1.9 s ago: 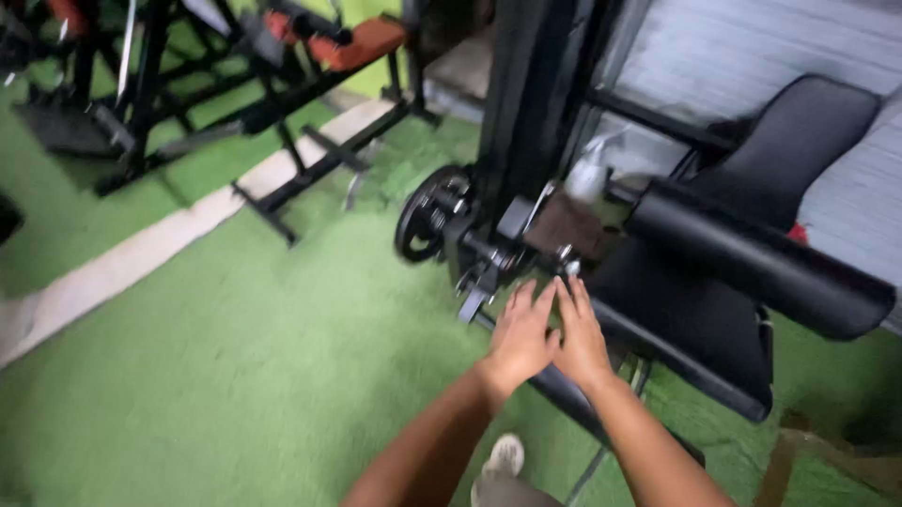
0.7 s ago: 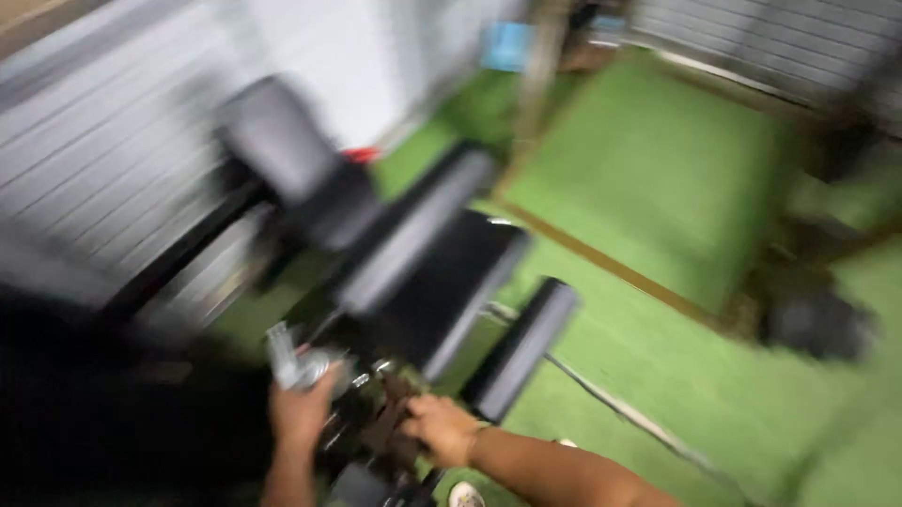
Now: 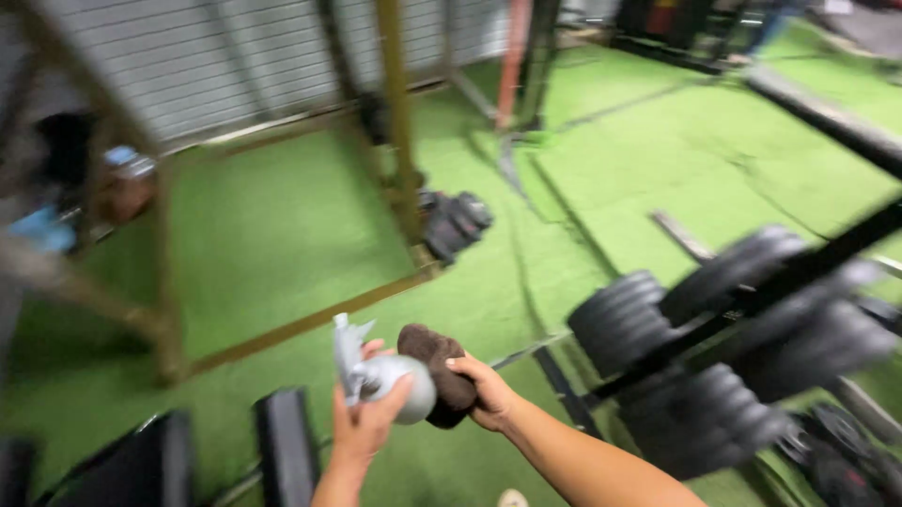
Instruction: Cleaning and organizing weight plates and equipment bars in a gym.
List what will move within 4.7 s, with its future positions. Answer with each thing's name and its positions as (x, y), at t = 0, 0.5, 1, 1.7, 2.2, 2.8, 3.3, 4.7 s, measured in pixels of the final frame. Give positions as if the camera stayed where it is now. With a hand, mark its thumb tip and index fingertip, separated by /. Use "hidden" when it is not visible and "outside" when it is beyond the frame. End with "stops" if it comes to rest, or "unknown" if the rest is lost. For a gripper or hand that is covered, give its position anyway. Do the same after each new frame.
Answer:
grey spray bottle: (388, 383) (629, 290) (687, 196) (794, 157) (815, 148) (826, 150) (824, 153) (712, 81)
brown cleaning cloth: (437, 369) (611, 344) (688, 264) outside outside outside outside (848, 90)
left hand: (406, 383)/(376, 346) (625, 324)/(610, 251) (705, 228)/(725, 190) (850, 172)/(866, 162) (861, 158)/(877, 150) (899, 178)/(879, 176) (894, 178)/(879, 181) (759, 111)/(770, 109)
right hand: (453, 362)/(433, 353) (623, 327)/(590, 307) (710, 276)/(692, 255) outside outside outside outside (835, 120)/(880, 108)

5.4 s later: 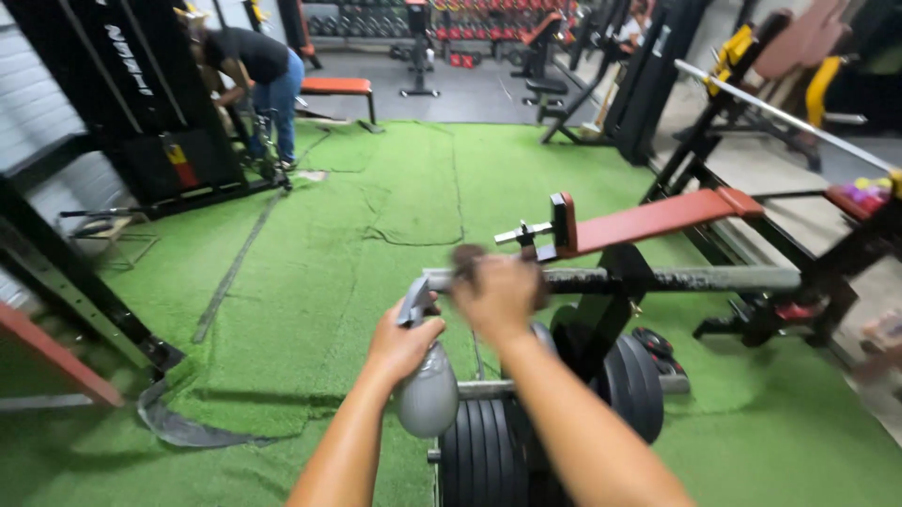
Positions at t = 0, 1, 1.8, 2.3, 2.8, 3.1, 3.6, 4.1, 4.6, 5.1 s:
grey spray bottle: (426, 376) (395, 373) (355, 335) (358, 337) (442, 358) (459, 364) (394, 363) (419, 379) (455, 376) (403, 382)
brown cleaning cloth: (486, 275) (463, 266) (430, 277) (434, 260) (589, 265) (525, 268) (435, 265) (520, 284) (558, 291) (538, 269)
left hand: (440, 323)/(433, 301) (404, 321)/(400, 298) (385, 299)/(405, 275) (391, 303)/(412, 281) (478, 319)/(493, 297) (490, 321)/(497, 293) (403, 318)/(402, 296) (444, 335)/(455, 311) (488, 334)/(497, 309) (426, 339)/(436, 312)
right hand: (458, 283)/(477, 270) (423, 279)/(440, 243) (412, 288)/(420, 255) (414, 279)/(430, 249) (575, 262)/(596, 259) (522, 264)/(541, 249) (404, 249)/(424, 248) (544, 316)/(529, 271) (562, 283)/(553, 275) (584, 263)/(545, 256)

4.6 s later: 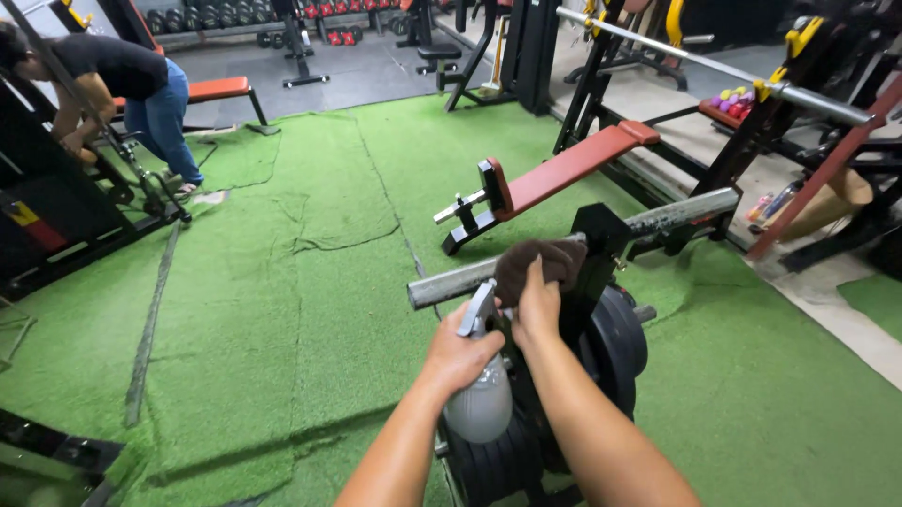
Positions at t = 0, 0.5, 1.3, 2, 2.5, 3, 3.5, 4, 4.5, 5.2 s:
grey spray bottle: (478, 386) (426, 412) (380, 399) (504, 366) (589, 340) (595, 347) (594, 384) (611, 377) (658, 355) (675, 336)
brown cleaning cloth: (536, 268) (532, 258) (482, 252) (549, 229) (626, 261) (563, 232) (603, 207) (693, 222) (665, 226) (775, 168)
left hand: (498, 335)/(496, 306) (435, 359)/(434, 327) (382, 348)/(382, 312) (524, 318)/(520, 283) (608, 286)/(588, 256) (613, 294)/(587, 266) (616, 332)/(595, 303) (628, 319)/(602, 302) (668, 301)/(648, 282) (682, 289)/(658, 274)
right hand: (538, 259)/(525, 253) (573, 241)/(539, 244) (456, 269)/(476, 247) (549, 242)/(562, 231) (663, 272)/(646, 245) (560, 225)/(555, 213) (612, 207)/(617, 181) (713, 179)/(715, 177) (630, 255)/(625, 207) (773, 186)/(766, 144)

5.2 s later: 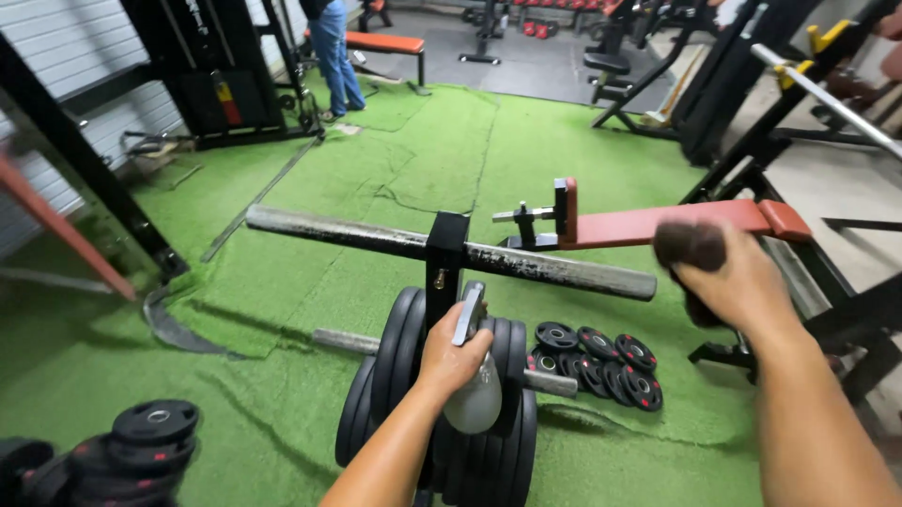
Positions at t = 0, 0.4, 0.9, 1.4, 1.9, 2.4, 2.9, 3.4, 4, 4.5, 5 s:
grey spray bottle: (474, 380) (470, 394) (482, 417) (446, 424) (357, 408) (427, 204) (453, 199) (430, 218) stops
brown cleaning cloth: (691, 261) (527, 271) (585, 285) (587, 282) (579, 287) (577, 311) (566, 292) (555, 221) (473, 130) (443, 159) (420, 175)
left hand: (485, 332)/(482, 309) (478, 342)/(473, 317) (494, 364)/(488, 338) (458, 370)/(454, 342) (359, 353)/(366, 325) (444, 139)/(441, 107) (488, 159)/(470, 115) (455, 137)/(450, 64) (450, 70)/(458, 72) (421, 132)/(427, 136) (367, 101)/(343, 63)
right hand: (675, 280)/(696, 229) (479, 290)/(496, 254) (589, 314)/(580, 265) (540, 307)/(547, 248) (556, 319)/(545, 256) (590, 289)/(602, 269) (571, 280)/(576, 257) (571, 229)/(561, 178) (536, 53)/(574, 14) (477, 92)/(475, 99) (499, 120)/(518, 116)

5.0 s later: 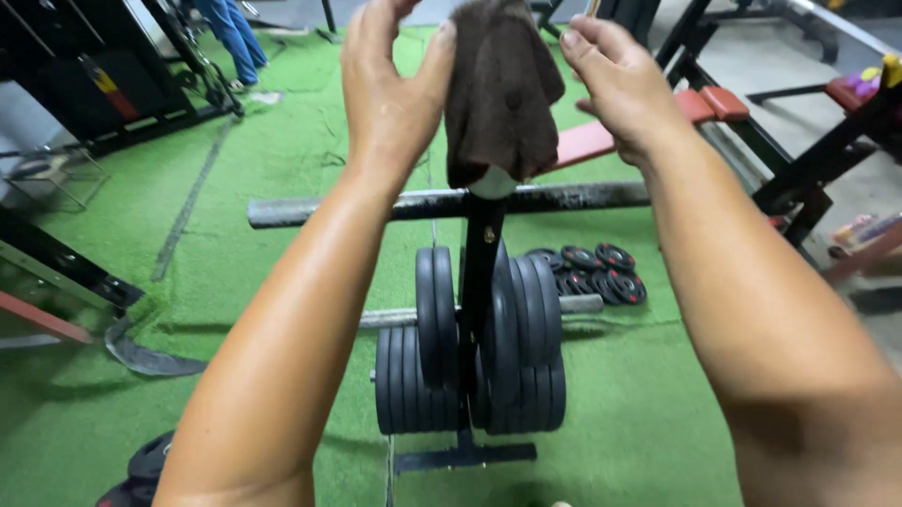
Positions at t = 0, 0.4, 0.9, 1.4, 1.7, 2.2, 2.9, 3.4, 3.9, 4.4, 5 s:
black weight plate: (548, 310) (548, 310) (548, 310) (548, 310) (548, 310) (548, 310) (564, 284) (562, 292) (590, 272) (616, 287) (631, 438)
left hand: (449, 35)/outside (703, 197)/(701, 179) (603, 310)/(586, 298) (582, 318)/(551, 297) (571, 314)/(529, 283) (561, 309)/(525, 280) (587, 304)/(558, 299) (569, 321)/(553, 320) (605, 294)/(592, 291) (635, 308)/(624, 306) (668, 458)/(626, 450)
right hand: (574, 36)/(571, 31) (667, 126)/(655, 104) (737, 205)/(714, 203) (593, 292)/(574, 267) (575, 292)/(543, 256) (559, 281)/(523, 252) (570, 263)/(548, 263) (577, 264)/(554, 264) (593, 250)/(571, 251) (615, 263)/(602, 268) (624, 409)/(614, 426)

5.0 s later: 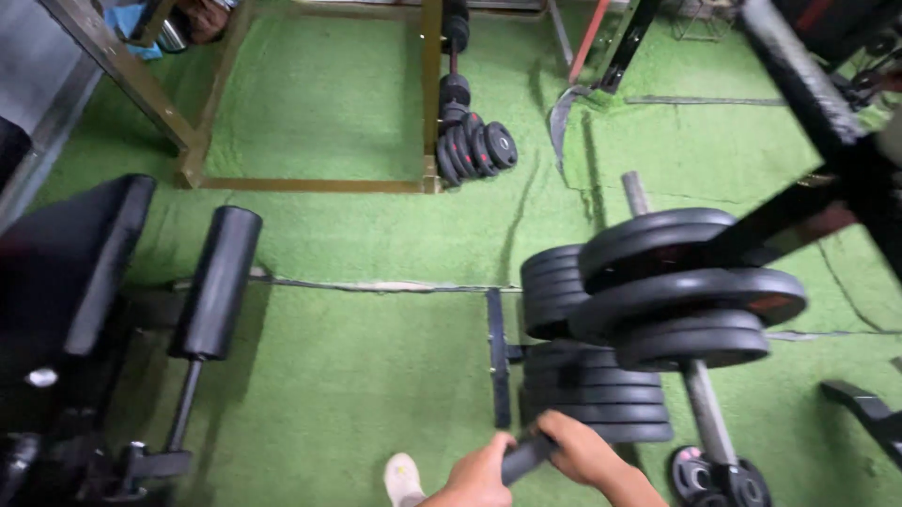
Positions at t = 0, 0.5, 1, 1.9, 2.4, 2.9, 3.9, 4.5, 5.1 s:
black weight plate: (524, 456) (349, 372) (394, 299) (471, 169) (520, 102) (534, 108) (532, 128) (542, 122) (542, 122)
left hand: (505, 491)/(512, 447) (370, 386)/(347, 375) unknown
right hand: (555, 454)/(537, 433) (373, 410)/(372, 372) (414, 319)/(408, 296) (476, 168)/(489, 144) (513, 122)/(515, 119) (517, 116)/(525, 120) (514, 138)/(514, 138) (537, 90)/(553, 88) (538, 101)/(567, 98)

